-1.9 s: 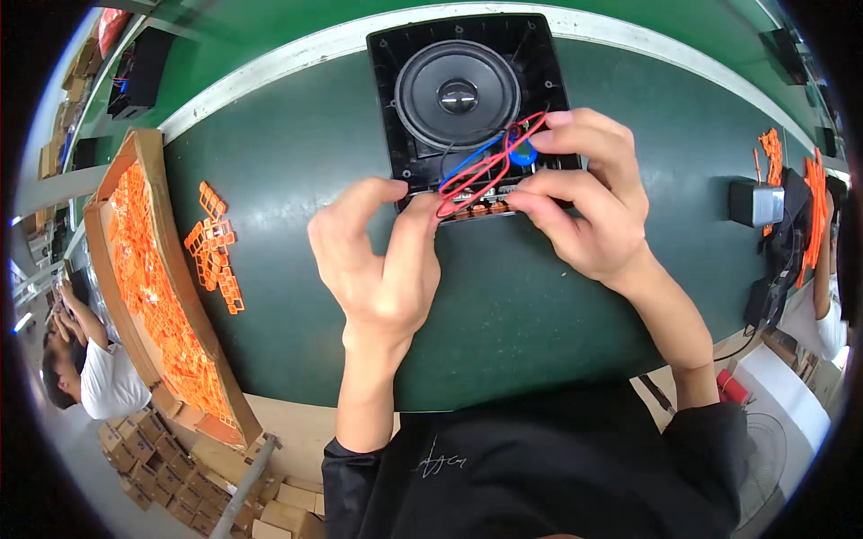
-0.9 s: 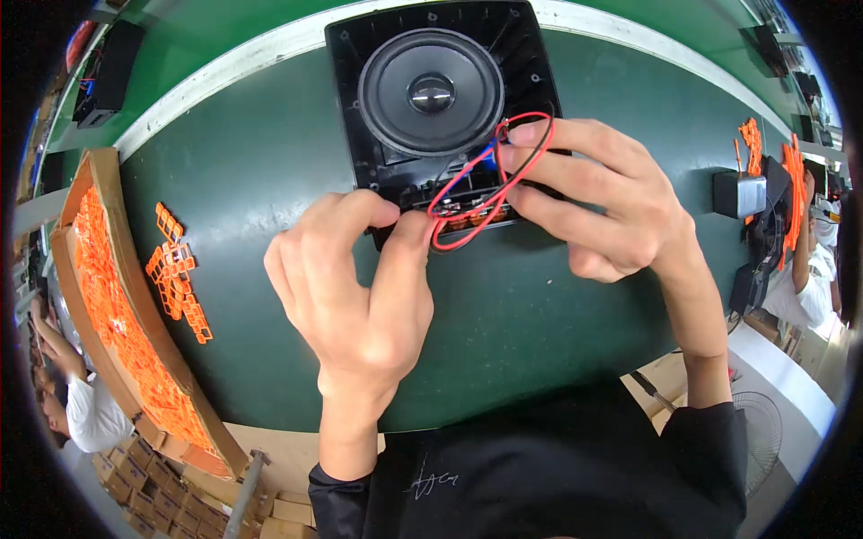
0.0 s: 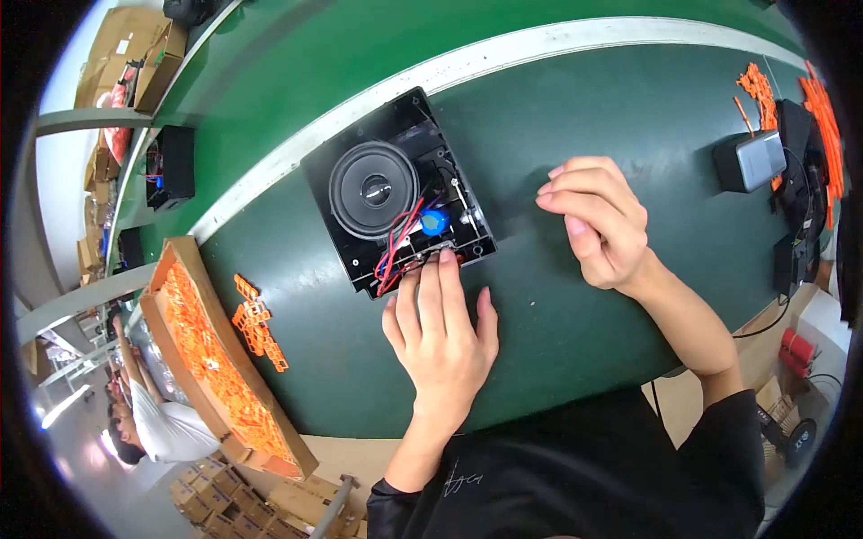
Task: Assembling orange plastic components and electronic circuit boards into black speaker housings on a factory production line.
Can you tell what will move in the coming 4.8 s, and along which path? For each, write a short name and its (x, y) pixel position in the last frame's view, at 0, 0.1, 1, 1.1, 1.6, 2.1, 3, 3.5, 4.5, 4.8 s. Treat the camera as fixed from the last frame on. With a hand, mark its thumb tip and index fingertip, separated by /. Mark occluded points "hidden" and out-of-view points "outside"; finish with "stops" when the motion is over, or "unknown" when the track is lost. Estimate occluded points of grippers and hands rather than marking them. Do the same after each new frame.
black speaker housing: (398, 195) (405, 179) (372, 154) (335, 115) outside outside stops
black speaker housing: (170, 167) (170, 167) (170, 167) (170, 167) (170, 167) (170, 167) (170, 167) (170, 167) (170, 167) (193, 133)
orange plastic button strip: hidden hidden hidden hidden hidden hidden (233, 252) (493, 256) (200, 135) (210, 128)
left hand: (478, 294)/(445, 252) (478, 283)/(446, 244) (421, 235)/(419, 226) (397, 198)/(386, 183) (371, 29)/outside (221, 307)/(212, 292) (217, 266)/(219, 255) (504, 273)/(479, 275) (500, 251)/(493, 247) (499, 249)/(493, 246)
right hand: (565, 212)/(550, 199) (575, 200)/(559, 186) (551, 181)/(539, 173) (547, 188)/(535, 179) (532, 210)/(519, 202) (547, 183)/(535, 179) (550, 191)/(551, 203) (511, 282)/(502, 262) (209, 124)/(200, 126) (218, 126)/(226, 118)

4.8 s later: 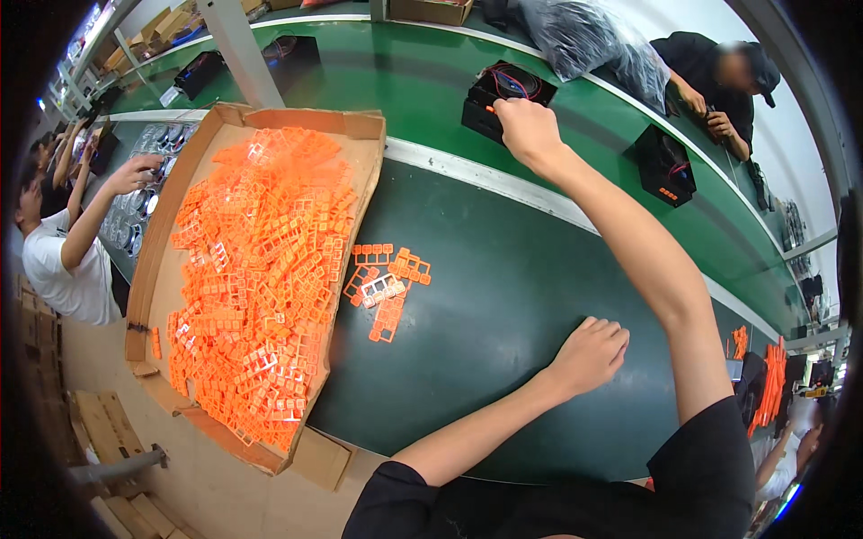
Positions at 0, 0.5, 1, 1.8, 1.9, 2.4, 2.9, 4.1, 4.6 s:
black speaker housing: (507, 102) (519, 110) (525, 106) (618, 298) (617, 305) (607, 308) (619, 299) stops
green circuit board: hidden hidden hidden (569, 278) (566, 290) (574, 284) (622, 362) (629, 345) (630, 345)
orange plastic button strip: (491, 108) (502, 119) (512, 128) hidden hidden hidden hidden hidden hidden
left hand: (620, 349)/(618, 345) (622, 349)/(619, 346) (621, 341)/(617, 338) (527, 528)/(546, 524) (593, 431)/(598, 412) (577, 280)/(565, 255) (612, 386)/(633, 388) (605, 343)/(604, 339) (605, 337)/(609, 336)
right hand: (502, 117)/(507, 119) (522, 120)/(503, 116) (520, 126)/(507, 116) (603, 350)/(604, 346) (589, 362)/(595, 358) (578, 367)/(592, 367) (655, 359)/(629, 365) (649, 348)/(658, 342) (652, 340)/(652, 340)

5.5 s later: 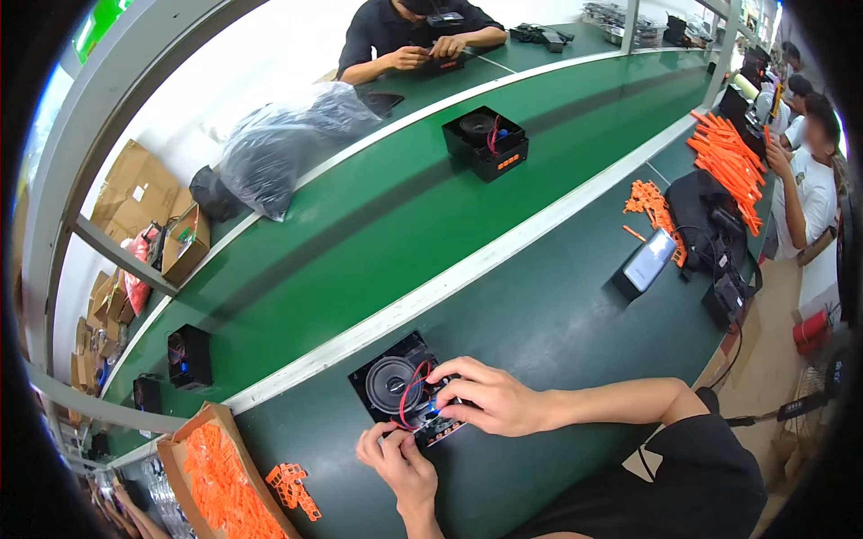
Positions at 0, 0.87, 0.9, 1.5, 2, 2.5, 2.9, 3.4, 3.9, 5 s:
black speaker housing: (409, 392) (409, 392) (409, 392) (409, 392) (409, 392) (409, 392) (409, 392) (409, 397) (412, 395) (373, 296)
orange plastic button strip: (446, 431) (446, 431) (446, 431) (446, 431) (446, 431) (446, 431) (446, 431) (445, 433) (444, 434) (395, 315)
left hand: (409, 435)/(408, 436) (400, 429)/(397, 427) (399, 432)/(396, 430) (420, 446)/(417, 445) (416, 445)/(413, 445) (418, 446)/(415, 446) (423, 442)/(418, 442) (435, 457)/(430, 438) (447, 447)/(427, 422) (422, 456)/(411, 444)
right hand: (447, 414)/(448, 405) (442, 405)/(442, 399) (441, 408)/(441, 401) (458, 425)/(460, 419) (456, 419)/(456, 415) (477, 417)/(454, 413) (490, 418)/(462, 412) (478, 436)/(460, 433) (475, 430)/(451, 423) (413, 289)/(407, 282)

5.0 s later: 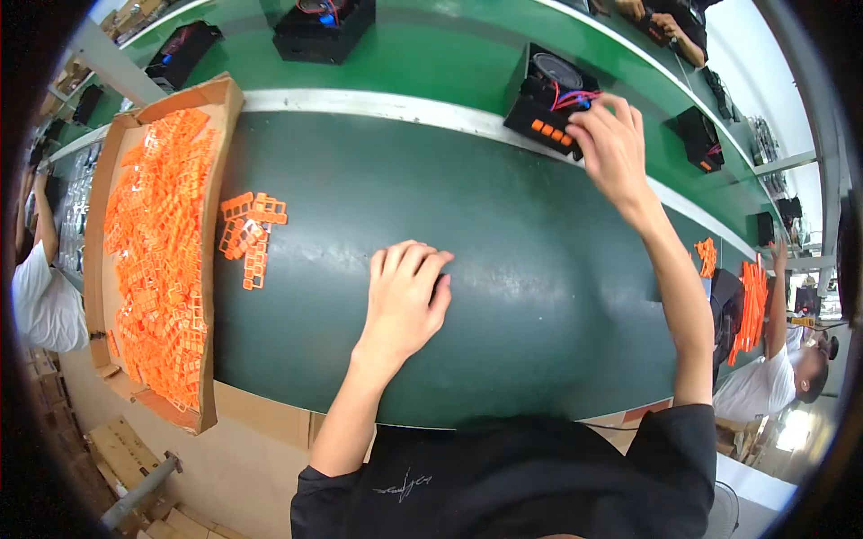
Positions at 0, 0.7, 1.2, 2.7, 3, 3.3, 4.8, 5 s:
black speaker housing: (553, 101) (656, 121) stops
black speaker housing: (324, 27) (338, 24) (439, 168) (444, 187) stops
green circuit board: hidden hidden (369, 158) hidden hidden hidden (372, 148) (446, 211)
orange plastic button strip: (552, 132) (657, 138) stops
left hand: (444, 279)/(448, 259) (329, 67)/(329, 44) (457, 244)/(462, 228) (440, 247)/(452, 233) (446, 253)/(453, 239) (427, 251)/(435, 239) (283, 214)/(379, 207) (406, 193)/(422, 189)
right hand: (573, 130)/(576, 121) (539, 326)/(532, 312) (547, 311)/(551, 304) (548, 326)/(551, 315) (548, 325)/(552, 317) (546, 327)/(553, 320) (391, 161)/(369, 142) (483, 212)/(463, 200)

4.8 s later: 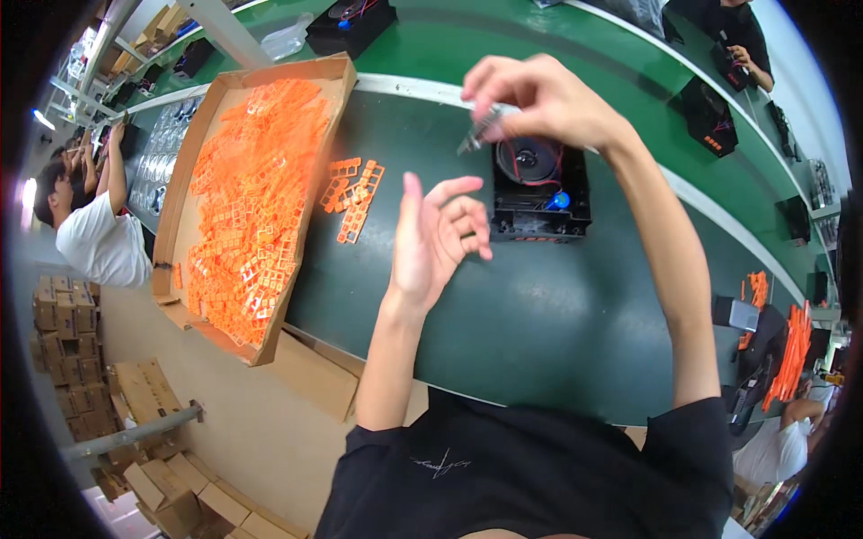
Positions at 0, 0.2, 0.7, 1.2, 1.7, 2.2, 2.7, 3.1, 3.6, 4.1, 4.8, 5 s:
black speaker housing: (539, 186) (539, 186) (539, 186) (539, 186) (539, 186) (539, 186) (539, 186) (539, 186) (539, 186) (526, 180) (506, 179) (529, 165)
green circuit board: (481, 129) (536, 189) (556, 212) (533, 225) (533, 226) (535, 226) (536, 226) (535, 226) (537, 227) (532, 230) hidden hidden
left hand: (397, 173)/(478, 183) (506, 169)/(517, 171) (530, 212)/(528, 202) (499, 226)/(499, 220) (500, 232)/(501, 224) (503, 232)/(505, 224) (505, 229)/(507, 224) (505, 231)/(504, 226) (506, 233)/(505, 226) (512, 252)/(520, 228) (484, 249)/(477, 213) (481, 257)/(474, 225)
right hand: (496, 143)/(480, 124) (566, 194)/(552, 179) (581, 213)/(584, 202) (558, 229)/(565, 222) (558, 234)/(566, 226) (557, 234)/(565, 225) (557, 233)/(565, 223) (568, 244)/(565, 226) (568, 243)/(566, 230) (555, 252)/(547, 237) (531, 251)/(529, 238) (564, 227)/(563, 215)

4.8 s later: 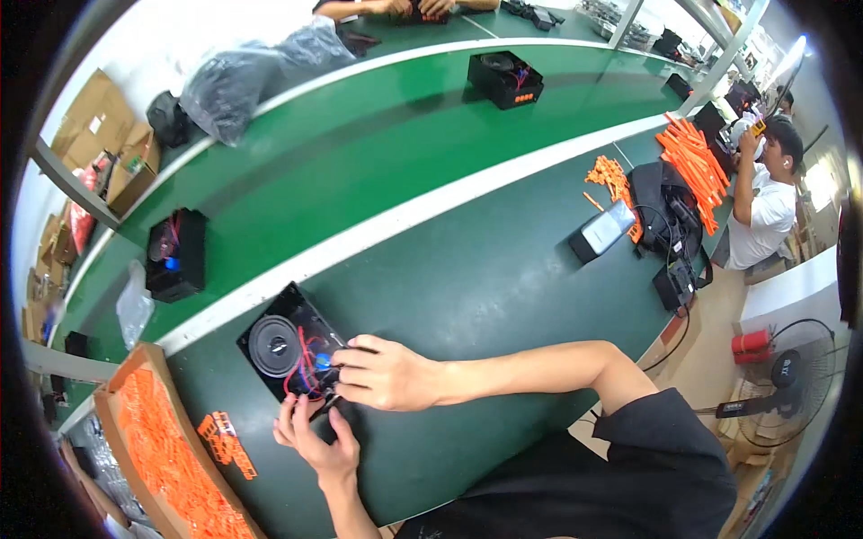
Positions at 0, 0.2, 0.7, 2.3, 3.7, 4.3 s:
black speaker housing: (297, 350) (302, 323) (339, 119) (372, 111) stops
orange plastic button strip: (344, 375) (344, 372) (329, 158) (394, 130) stops
orange plastic button strip: hidden hidden hidden (222, 396) (379, 356) (397, 339)
left hand: (331, 411)/(298, 397) (328, 426)/(297, 418) unknown
right hand: (356, 393)/(345, 387) (365, 352)/(353, 347) (343, 142)/(326, 135) (429, 327)/(426, 324) (425, 308)/(423, 322) (413, 351)/(401, 326)

